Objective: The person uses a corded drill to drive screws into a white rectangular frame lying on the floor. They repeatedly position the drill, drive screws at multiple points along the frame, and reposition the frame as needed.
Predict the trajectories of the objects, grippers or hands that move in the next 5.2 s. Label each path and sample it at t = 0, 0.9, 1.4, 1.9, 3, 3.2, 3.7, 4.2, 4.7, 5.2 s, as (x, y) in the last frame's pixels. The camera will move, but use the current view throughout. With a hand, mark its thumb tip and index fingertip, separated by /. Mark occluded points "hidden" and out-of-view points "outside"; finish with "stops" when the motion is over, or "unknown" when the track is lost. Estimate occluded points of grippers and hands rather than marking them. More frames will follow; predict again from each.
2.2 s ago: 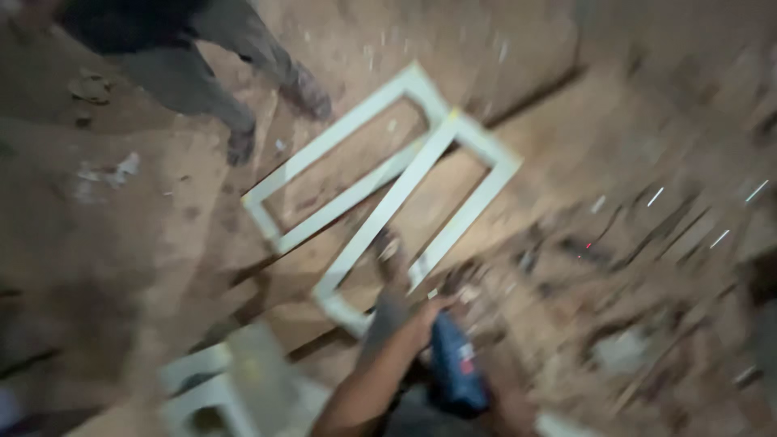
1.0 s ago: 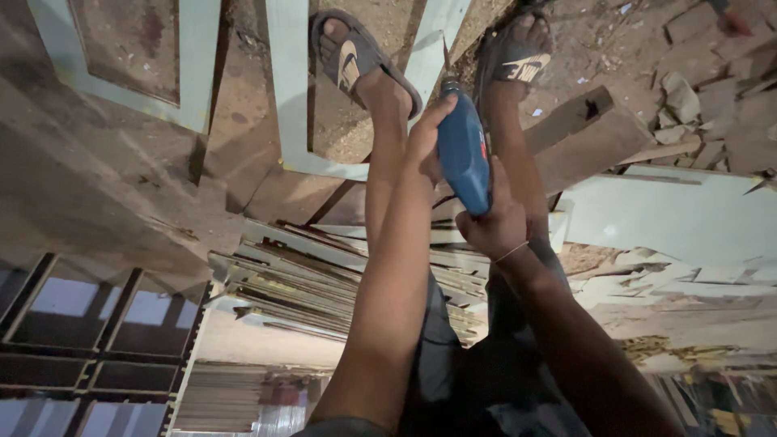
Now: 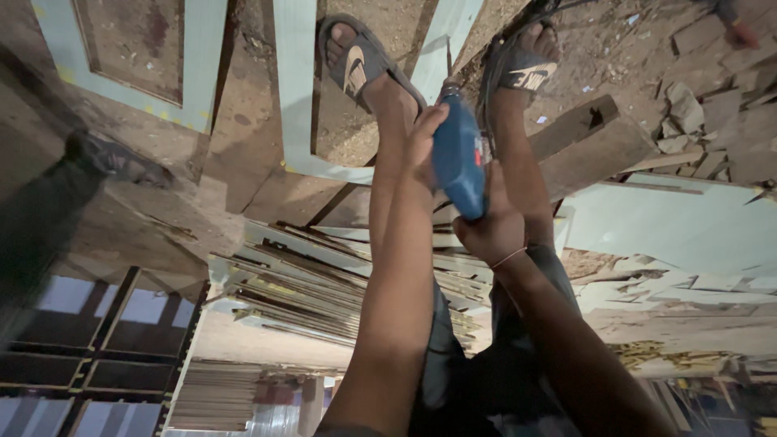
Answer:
blue corded drill: (459, 152) (460, 127) (460, 129) (461, 129) (464, 125) (465, 123) (462, 118) (465, 122) (466, 116) (464, 122)
left hand: (443, 106)/(451, 105) (487, 150)/(438, 127) (486, 144)/(450, 124) (488, 143)/(457, 127) (489, 141)/(457, 121) (491, 139)/(456, 120) (487, 135)/(446, 118) (492, 135)/(447, 115) (490, 138)/(458, 117) (489, 139)/(446, 118)
right hand: (461, 216)/(498, 159) (454, 206)/(492, 151) (461, 203)/(495, 139) (466, 203)/(498, 137) (467, 203)/(501, 133) (469, 201)/(502, 134) (461, 204)/(499, 129) (470, 200)/(505, 128) stops

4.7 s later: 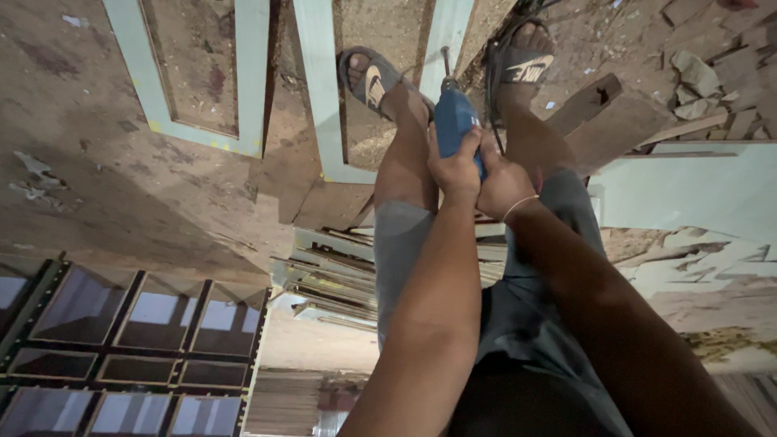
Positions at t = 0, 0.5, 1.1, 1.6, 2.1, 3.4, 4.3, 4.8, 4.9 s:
left hand: (475, 133)/(449, 120) (476, 134)/(442, 121) (477, 132)/(448, 119) (476, 133)/(442, 118) (480, 130)/(447, 115) (478, 131)/(457, 120) (478, 130)/(453, 113) (480, 132)/(474, 115) (477, 131)/(468, 119)
right hand: (466, 186)/(486, 127) (467, 188)/(486, 127) (466, 188)/(485, 125) (467, 187)/(488, 126) (473, 184)/(489, 122) (471, 184)/(489, 122) (467, 181)/(485, 120) (459, 196)/(471, 174) (458, 194)/(473, 179)

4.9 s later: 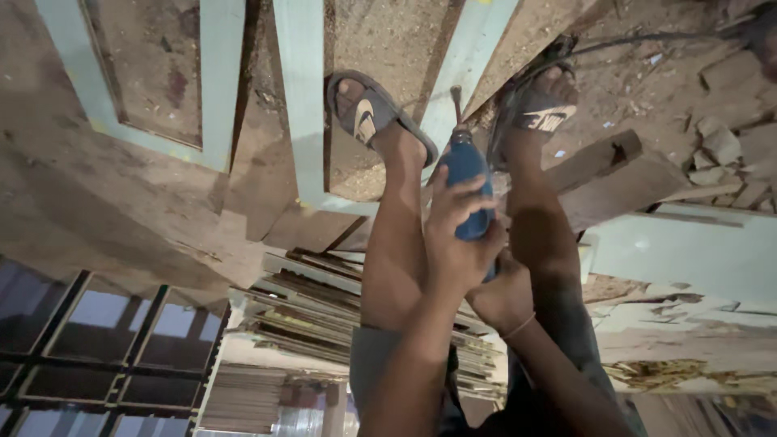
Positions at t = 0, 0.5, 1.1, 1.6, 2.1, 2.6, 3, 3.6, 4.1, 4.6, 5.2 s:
blue corded drill: (467, 185) (466, 190) (467, 192) (468, 190) (477, 200) (483, 202) (473, 198) (484, 202) (476, 208) (506, 292) (485, 242)
left hand: (499, 219)/(490, 205) (497, 228)/(489, 215) (495, 233)/(487, 217) (496, 227)/(486, 214) (434, 158)/(441, 154) (454, 134)/(491, 146) (451, 121)/(491, 146) (464, 124)/(493, 154) (483, 127)/(492, 151) (491, 209)/(498, 226) (480, 170)/(488, 188)
right hand: (461, 273)/(479, 253) (457, 278)/(479, 249) (460, 283)/(479, 259) (462, 282)/(479, 259) (473, 273)/(485, 258) (479, 270)/(489, 261) (472, 265)/(480, 255) (482, 267)/(493, 255) (486, 267)/(474, 225) (553, 328)/(558, 304) (505, 315)/(528, 246)

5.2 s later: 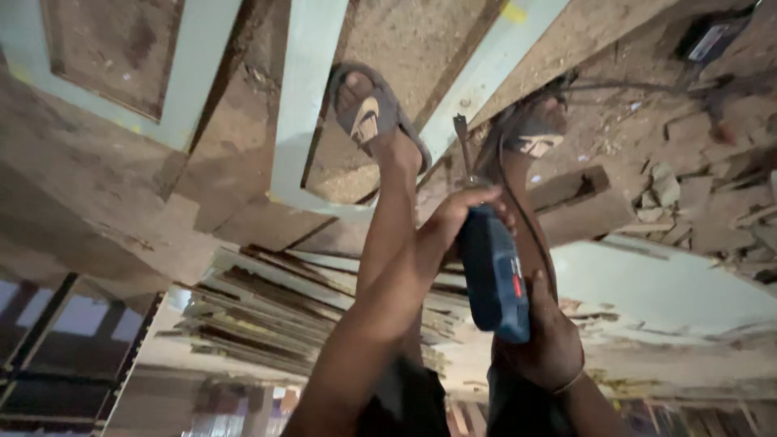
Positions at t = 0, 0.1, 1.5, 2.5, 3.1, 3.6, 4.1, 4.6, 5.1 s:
blue corded drill: (492, 265) (491, 245) (475, 229) (487, 216) (490, 213) (492, 213) stops
left hand: (495, 193)/(499, 211) (491, 172)/(497, 187) (471, 158)/(485, 173) (518, 247)/(469, 198) (515, 244)/(469, 196) (515, 243)/(468, 194) (517, 241)/(469, 190) (515, 241)/(468, 192) (522, 236)/(473, 186)
right hand: (504, 339)/(535, 273) (501, 316)/(532, 254) (474, 293)/(525, 233) (469, 286)/(519, 232) (471, 289)/(528, 232) (472, 289)/(528, 230) (473, 286)/(527, 227) stops

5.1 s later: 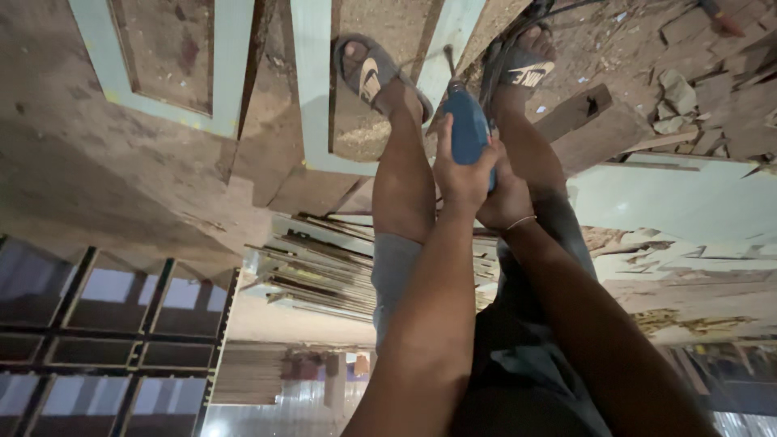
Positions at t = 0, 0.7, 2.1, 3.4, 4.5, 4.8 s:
left hand: (491, 145)/(449, 111) (504, 141)/(457, 111) (494, 147)/(455, 112) (485, 159)/(460, 124) stops
right hand: (458, 188)/(494, 132) (469, 194)/(497, 135) (462, 196)/(501, 137) (456, 205)/(493, 145) (461, 199)/(501, 139) (463, 204)/(501, 144)

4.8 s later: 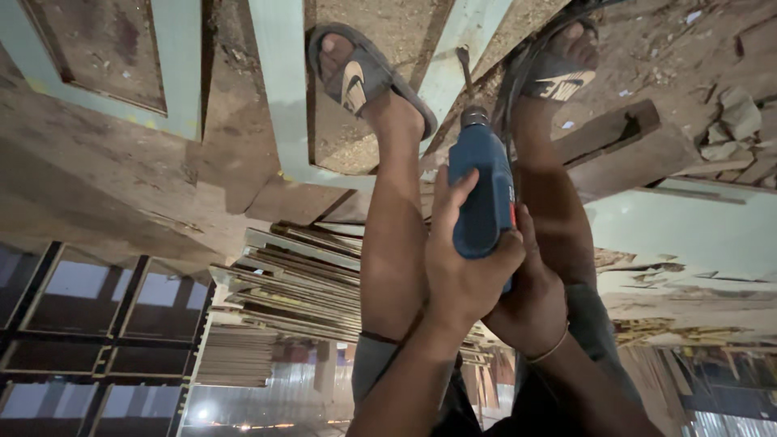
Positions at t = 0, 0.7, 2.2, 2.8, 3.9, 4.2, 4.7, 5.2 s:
blue corded drill: (481, 188) (472, 181) (474, 199) (486, 208) (605, 389) (610, 390) (606, 383) (575, 357)
left hand: (512, 231)/(471, 170) (501, 219)/(462, 167) (484, 107)/(487, 125) (490, 108)/(499, 137) outside/(604, 396) outside/(635, 362) (611, 426)/(609, 403) (584, 336)/(579, 339)
right hand: (469, 282)/(529, 204) (468, 271)/(519, 195) (481, 272)/(513, 193) (515, 269)/(528, 219) (594, 336)/(612, 307) (588, 328)/(611, 296) (586, 349)/(617, 318) (594, 374)/(633, 339)

